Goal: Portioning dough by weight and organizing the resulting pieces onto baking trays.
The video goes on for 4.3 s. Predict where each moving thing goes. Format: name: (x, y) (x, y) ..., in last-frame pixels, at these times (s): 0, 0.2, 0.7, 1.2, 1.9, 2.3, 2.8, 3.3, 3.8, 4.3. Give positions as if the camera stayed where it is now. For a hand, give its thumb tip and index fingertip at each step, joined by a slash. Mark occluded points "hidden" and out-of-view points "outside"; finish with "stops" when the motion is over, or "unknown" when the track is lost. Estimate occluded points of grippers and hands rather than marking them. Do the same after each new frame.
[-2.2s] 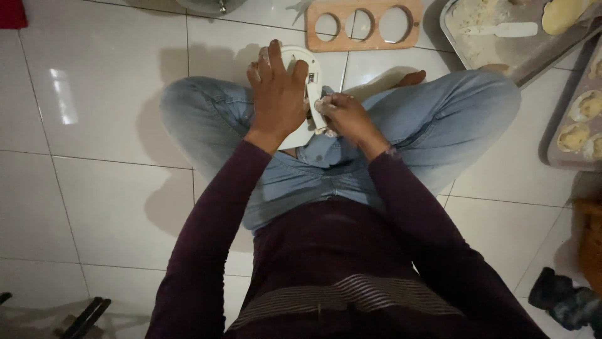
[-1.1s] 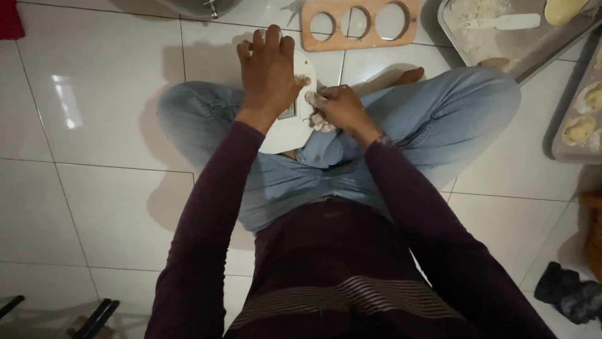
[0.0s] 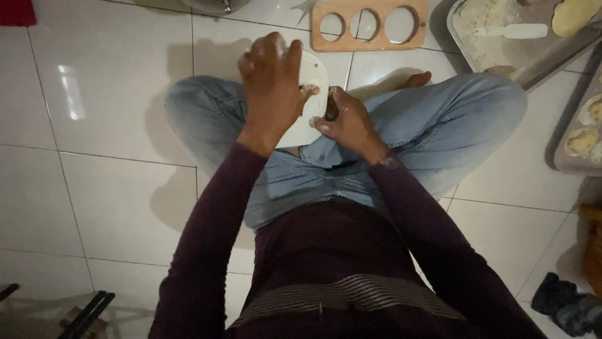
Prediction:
white digital kitchen scale: (296, 96) (285, 96) (254, 97) (227, 108) (324, 47) (342, 40) (342, 23) (331, 14) stops
left hand: (315, 83)/(294, 43) (301, 90)/(272, 38) (283, 122)/(250, 99) (232, 137)/(204, 111) (296, 82)/(291, 43) (314, 78)/(306, 31) (310, 50)/(310, 19) (303, 34)/(302, 18) (304, 37)/(300, 21) (304, 37)/(297, 21)
right hand: (316, 124)/(326, 107) (312, 128)/(321, 107) (282, 147)/(288, 118) (263, 148)/(248, 124) (367, 60)/(362, 44) (381, 52)/(381, 10) (384, 33)/(379, 9) (367, 22)/(370, 8) (366, 30)/(366, 13) (365, 32)/(369, 14)

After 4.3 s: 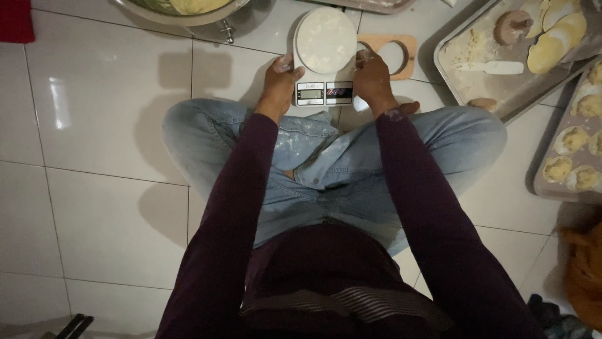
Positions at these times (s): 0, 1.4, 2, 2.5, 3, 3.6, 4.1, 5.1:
left hand: (301, 73)/(294, 57) (301, 72)/(302, 54) (295, 73)/(293, 55) (293, 75)/(293, 57) (296, 74)/(292, 58) (287, 64)/(287, 55) (279, 76)/(287, 60) (287, 79)/(286, 62)
right hand: (356, 71)/(360, 56) (363, 60)/(373, 53) (355, 66)/(363, 57) (354, 67)/(369, 54) (357, 66)/(368, 51) (360, 63)/(379, 40) (379, 71)/(366, 41) (359, 74)/(361, 73)

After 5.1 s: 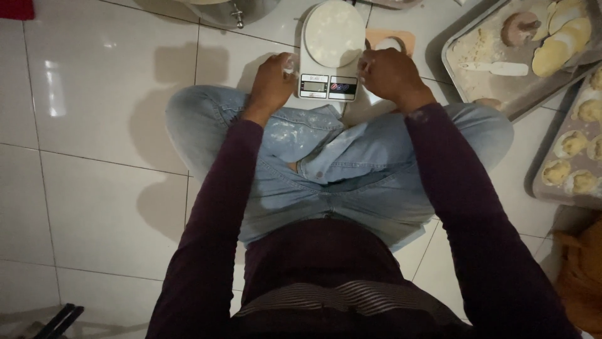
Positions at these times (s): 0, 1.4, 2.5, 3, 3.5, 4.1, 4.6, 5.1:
right hand: (365, 73)/(367, 72) (363, 60)/(361, 39) unknown

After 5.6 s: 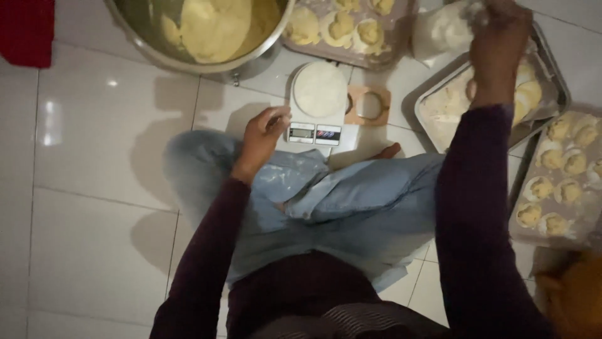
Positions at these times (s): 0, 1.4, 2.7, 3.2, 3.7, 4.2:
left hand: (286, 122)/(288, 111) (201, 106)/(207, 91) (488, 124)/(488, 116) (554, 95)/(514, 111) (487, 126)/(506, 109) outside
right hand: (470, 21)/(471, 13) (478, 15)/(472, 13) (489, 111)/(488, 111) (531, 131)/(521, 116) (506, 133)/(508, 125) outside

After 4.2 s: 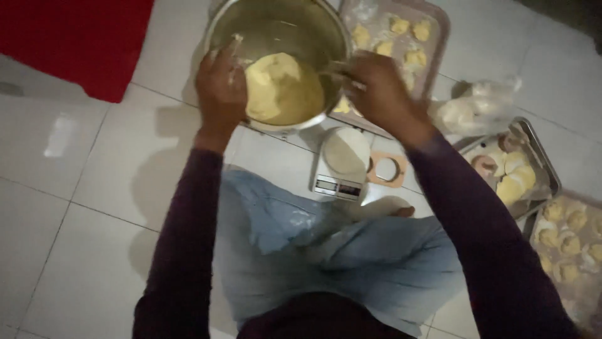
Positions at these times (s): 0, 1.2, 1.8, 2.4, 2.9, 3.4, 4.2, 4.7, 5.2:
small piece of yellow dough: hidden hidden outside (349, 142) (356, 146) (345, 144) stops
left hand: (240, 68)/(240, 43) (230, 60)/(222, 33) (265, 75)/(267, 46) (339, 141)/(338, 128) (352, 152)/(351, 135) (336, 146)/(335, 137) (336, 155)/(340, 142) (336, 156)/(343, 140) (316, 152)/(320, 137)
right hand: (345, 85)/(345, 75) (261, 62)/(254, 55) (317, 19)/outside (367, 178)/(376, 110) (360, 154)/(358, 135) (353, 153)/(352, 142) (369, 140)/(366, 120) (379, 136)/(376, 118) (390, 131)/(387, 113)

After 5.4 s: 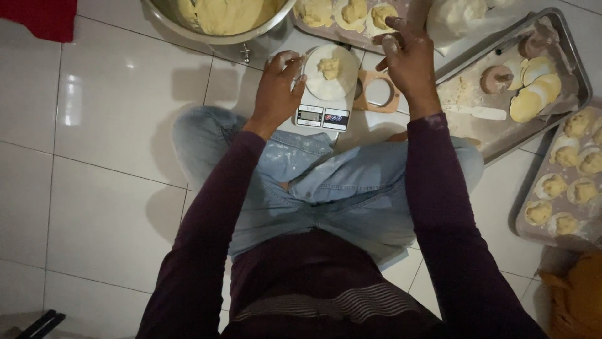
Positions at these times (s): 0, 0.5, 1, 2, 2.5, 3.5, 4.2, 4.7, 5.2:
left hand: (303, 80)/(303, 59) (309, 81)/(312, 61) (328, 76)/(329, 59) (328, 76)/(326, 70) (325, 90)/(323, 64) (327, 79)/(324, 52) (310, 64)/(308, 51) (320, 76)/(321, 60) (327, 76)/(325, 58)
right hand: (389, 42)/(386, 21) (338, 71)/(331, 55) (335, 66)/(332, 57) (348, 58)/(348, 46) (345, 79)/(340, 67) (342, 66)/(338, 21) (357, 54)/(351, 37) (333, 66)/(331, 57) (334, 63)/(328, 55)

